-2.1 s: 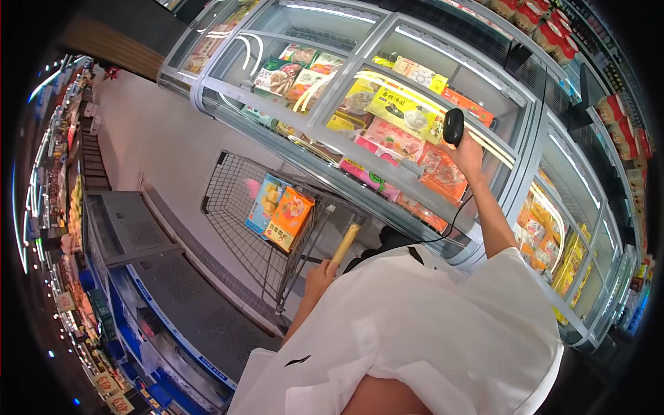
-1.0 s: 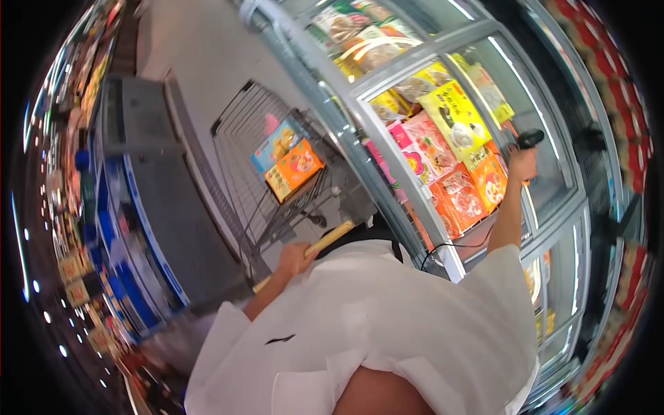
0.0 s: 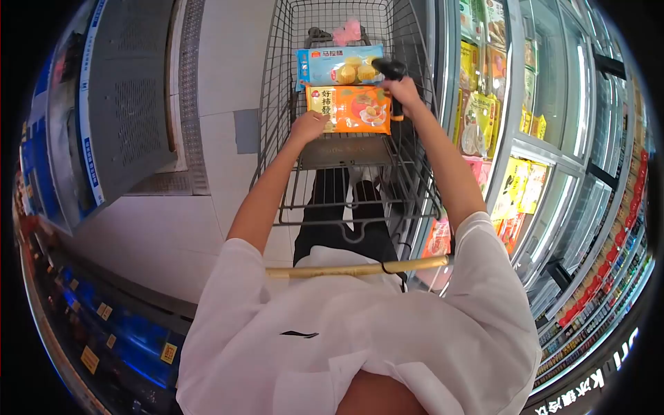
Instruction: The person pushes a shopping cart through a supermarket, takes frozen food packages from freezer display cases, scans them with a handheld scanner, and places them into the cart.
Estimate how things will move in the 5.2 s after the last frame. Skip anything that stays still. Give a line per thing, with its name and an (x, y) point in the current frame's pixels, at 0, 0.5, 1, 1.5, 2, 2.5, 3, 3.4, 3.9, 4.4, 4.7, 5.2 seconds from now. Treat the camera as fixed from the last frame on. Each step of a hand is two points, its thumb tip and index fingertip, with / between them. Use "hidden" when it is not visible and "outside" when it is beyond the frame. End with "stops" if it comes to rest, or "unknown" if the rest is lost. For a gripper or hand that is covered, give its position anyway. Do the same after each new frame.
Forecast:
black and orange barcode scanner: (391, 75) (385, 98) (492, 153) (526, 345) (516, 375) (533, 408) (532, 412) outside outside outside (531, 414) (526, 385)
yellow and orange tangyuan package: (349, 109) (350, 113) (381, 120) (518, 253) (546, 307) (585, 357) (584, 355) (604, 316) (592, 317) (586, 319) (583, 315) (585, 294)
left hand: (333, 120)/(324, 125) (317, 104)/(315, 108) (325, 130)/(331, 120) (553, 304)/(554, 283) (574, 341)/(575, 328) unknown
right hand: (382, 84)/(385, 83) (377, 107)/(379, 104) (475, 164)/(477, 158) (524, 346)/(527, 338) (521, 369)/(522, 368) (540, 402)/(539, 404) (540, 404)/(540, 405) outside outside/(537, 414) outside/(541, 414) (518, 413)/(539, 411) (519, 388)/(523, 380)

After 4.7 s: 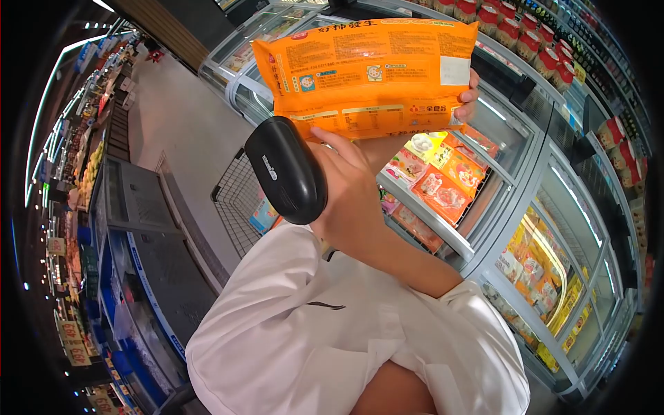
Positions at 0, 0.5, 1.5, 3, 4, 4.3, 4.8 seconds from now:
black and orange barcode scanner: (286, 170) (448, 160) (468, 157) (480, 184) (367, 126) (232, 143) (295, 195)
yellow and orange tangyuan package: (368, 80) (353, 86) (381, 84) (464, 163) hidden hidden hidden
orange tangyuan package with white back: (301, 210) (301, 210) (301, 210) (301, 210) (301, 210) (277, 216) (290, 221)
left hand: (401, 51)/(452, 71) (402, 55)/(446, 78) (431, 64)/(458, 90) (441, 165)/(441, 154) (282, 236)/(284, 240) (269, 235)/(271, 240) (272, 231)/(274, 239)
right hand: (299, 191)/(302, 153) (419, 176)/(427, 167) (450, 164)/(452, 154) (471, 184)/(473, 185) (361, 145)/(359, 141) (236, 143)/(238, 152) (295, 200)/(296, 199)

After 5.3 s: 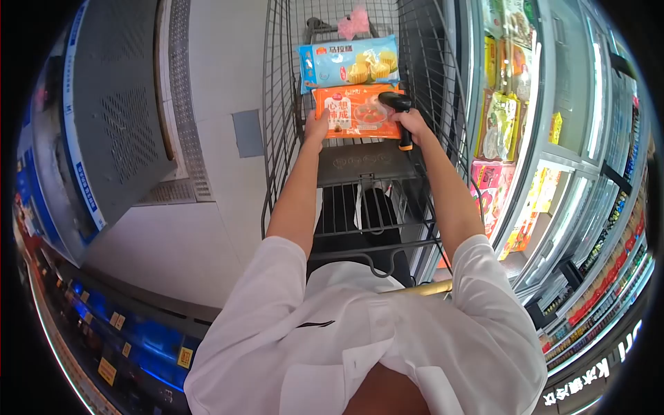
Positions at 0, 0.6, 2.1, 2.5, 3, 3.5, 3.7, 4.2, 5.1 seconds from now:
black and orange barcode scanner: (397, 107) (560, 345) (504, 370) (504, 367) stops
orange tangyuan package with white back: (358, 112) (534, 279) (531, 339) (531, 336) (532, 335) stops
left hand: (328, 108)/(322, 114) (510, 313)/(519, 274) (540, 367)/(543, 355) (539, 367)/(543, 353) (536, 364)/(542, 352) (537, 364)/(542, 351) (541, 364)/(544, 350) (545, 357)/(546, 341) (546, 355)/(547, 338)
right hand: (393, 119)/(391, 116) (549, 347)/(560, 337) (505, 367)/(509, 364) (505, 364)/(510, 359) stops

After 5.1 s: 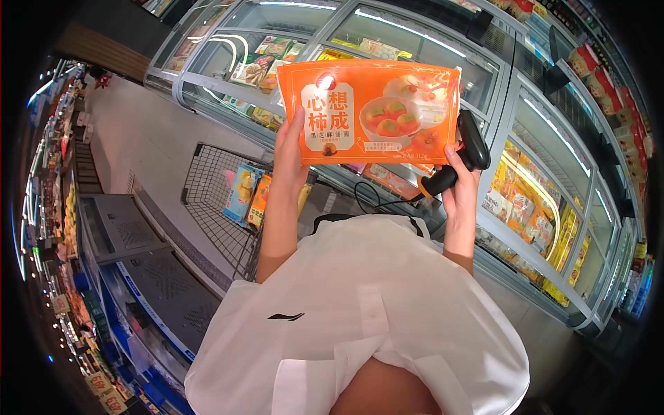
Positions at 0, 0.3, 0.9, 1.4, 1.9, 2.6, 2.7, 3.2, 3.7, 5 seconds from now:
black and orange barcode scanner: (468, 148) (468, 147) (470, 147) (486, 134) (357, 164) (480, 146) (469, 133) (416, 111) (347, 115) (439, 146)
orange tangyuan package with white back: (370, 112) (371, 111) (372, 111) (402, 101) (384, 116) (346, 110) (347, 110) (344, 116) (369, 112) (416, 134)
right hand: (449, 149)/(457, 138) (450, 147)/(458, 139) (454, 146)/(460, 135) (451, 133)/(466, 112) (355, 187)/(367, 144) (462, 152)/(461, 149) (451, 140)/(449, 136) (394, 132)/(407, 126) (356, 142)/(371, 127) (431, 148)/(433, 150)

